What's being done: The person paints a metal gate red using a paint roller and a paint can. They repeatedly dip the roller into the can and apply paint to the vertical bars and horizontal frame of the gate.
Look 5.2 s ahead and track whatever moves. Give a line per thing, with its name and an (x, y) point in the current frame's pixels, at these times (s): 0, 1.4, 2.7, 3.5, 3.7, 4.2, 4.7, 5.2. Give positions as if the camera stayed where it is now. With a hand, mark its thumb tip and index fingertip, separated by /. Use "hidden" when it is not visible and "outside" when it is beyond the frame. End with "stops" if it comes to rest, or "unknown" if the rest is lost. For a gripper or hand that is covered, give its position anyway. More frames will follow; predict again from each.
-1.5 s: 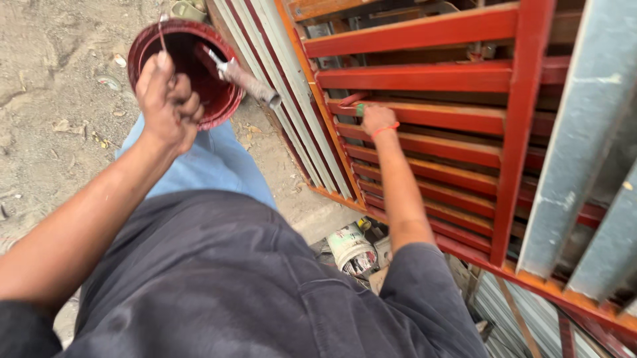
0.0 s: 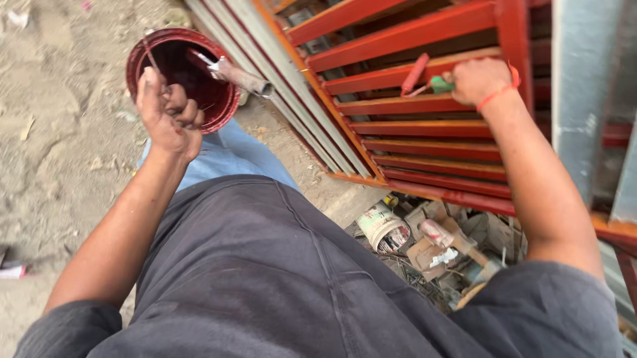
red paint can: (183, 82) (178, 67) (185, 50) (202, 42) (202, 29) (200, 26) (213, 31) outside
green-handled paint roller: (434, 86) (450, 81) (488, 92) (477, 89) (491, 117) (486, 146) (420, 109) (350, 114)
left hand: (143, 68)/(162, 89) (124, 36)/(151, 64) (126, 15)/(154, 45) outside/(167, 13) outside/(174, 3) outside outside/(181, 0) outside
right hand: (446, 85)/(455, 86) (466, 86)/(465, 84) (533, 96)/(509, 86) (497, 99)/(495, 95) (503, 121)/(506, 121) (492, 167)/(494, 160) (392, 116)/(415, 119) (331, 121)/(347, 123)

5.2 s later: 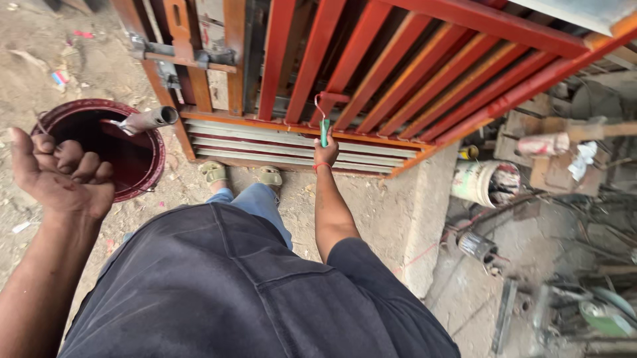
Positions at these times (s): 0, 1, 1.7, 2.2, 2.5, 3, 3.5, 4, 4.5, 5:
red paint can: (99, 150) (121, 173) (148, 179) (97, 168) (57, 178) (53, 174) (53, 175) (52, 179) (55, 179) (70, 187)
green-handled paint roller: (325, 119) (193, 162) (159, 153) (138, 147) (133, 143) (130, 135) (128, 128) (127, 133) (127, 134) (179, 110)
left hand: (12, 139)/(55, 160) (67, 168)/(101, 173) (119, 148)/(151, 138) (52, 150)/(80, 147) outside/(31, 159) outside/(22, 156) outside/(24, 155) outside/(25, 158) (0, 171)/(30, 160) (24, 175)/(39, 173)
right hand: (316, 137)/(330, 127) (228, 177)/(225, 166) (197, 152)/(195, 144) (164, 153)/(169, 139) (171, 154)/(170, 147) (166, 146)/(166, 140) (166, 143)/(166, 138) (160, 143)/(164, 143) (160, 142)/(167, 149) (214, 122)/(215, 133)

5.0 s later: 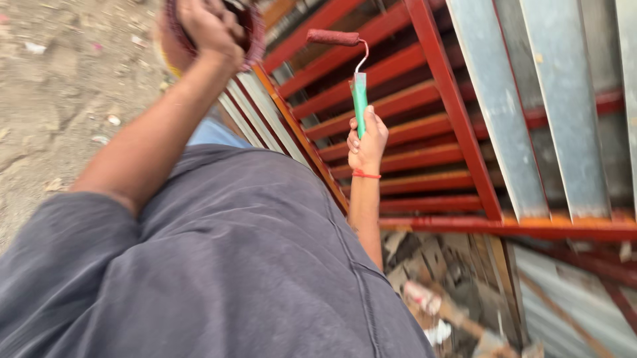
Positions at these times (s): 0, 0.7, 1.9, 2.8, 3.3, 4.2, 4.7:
red paint can: (211, 33) (248, 58) (254, 78) (244, 76) (247, 71) (258, 75) (256, 82)
green-handled paint roller: (358, 77) (363, 121) (363, 127) (429, 107) (358, 121) (460, 93) (477, 95)
left hand: outside (234, 28)/(244, 45) (231, 68)/(239, 86) (215, 63)/(229, 82) (217, 56)/(228, 77) (227, 59)/(240, 81) (228, 61)/(241, 83)
right hand: (373, 108)/(361, 113) (371, 135)/(383, 129) (375, 130)/(375, 131) (445, 111)/(443, 108) (368, 119)/(368, 120) (480, 95)/(482, 88) (497, 95)/(501, 88)

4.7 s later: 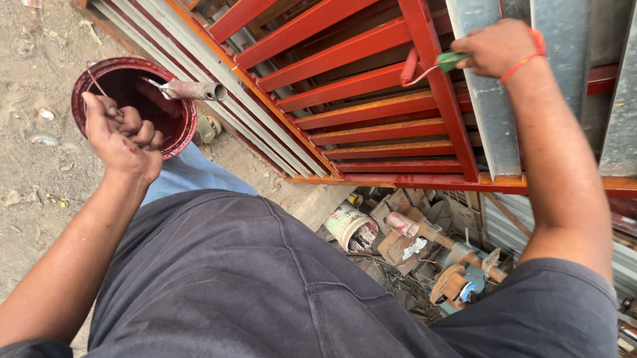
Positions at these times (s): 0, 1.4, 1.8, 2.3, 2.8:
red paint can: (134, 108) (104, 116) (109, 101) (138, 92) (161, 105)
green-handled paint roller: (437, 65) (299, 106) (340, 101) (314, 98) (434, 77)
left hand: (78, 93)/(113, 114) (22, 114)/(66, 135) (28, 98)/(73, 121) (60, 88)/(103, 111) (92, 104)/(128, 121)
right hand: (460, 65)/(465, 54) (311, 107)/(314, 105) (354, 103)/(359, 103) (328, 94)/(331, 95) (450, 83)/(459, 77)

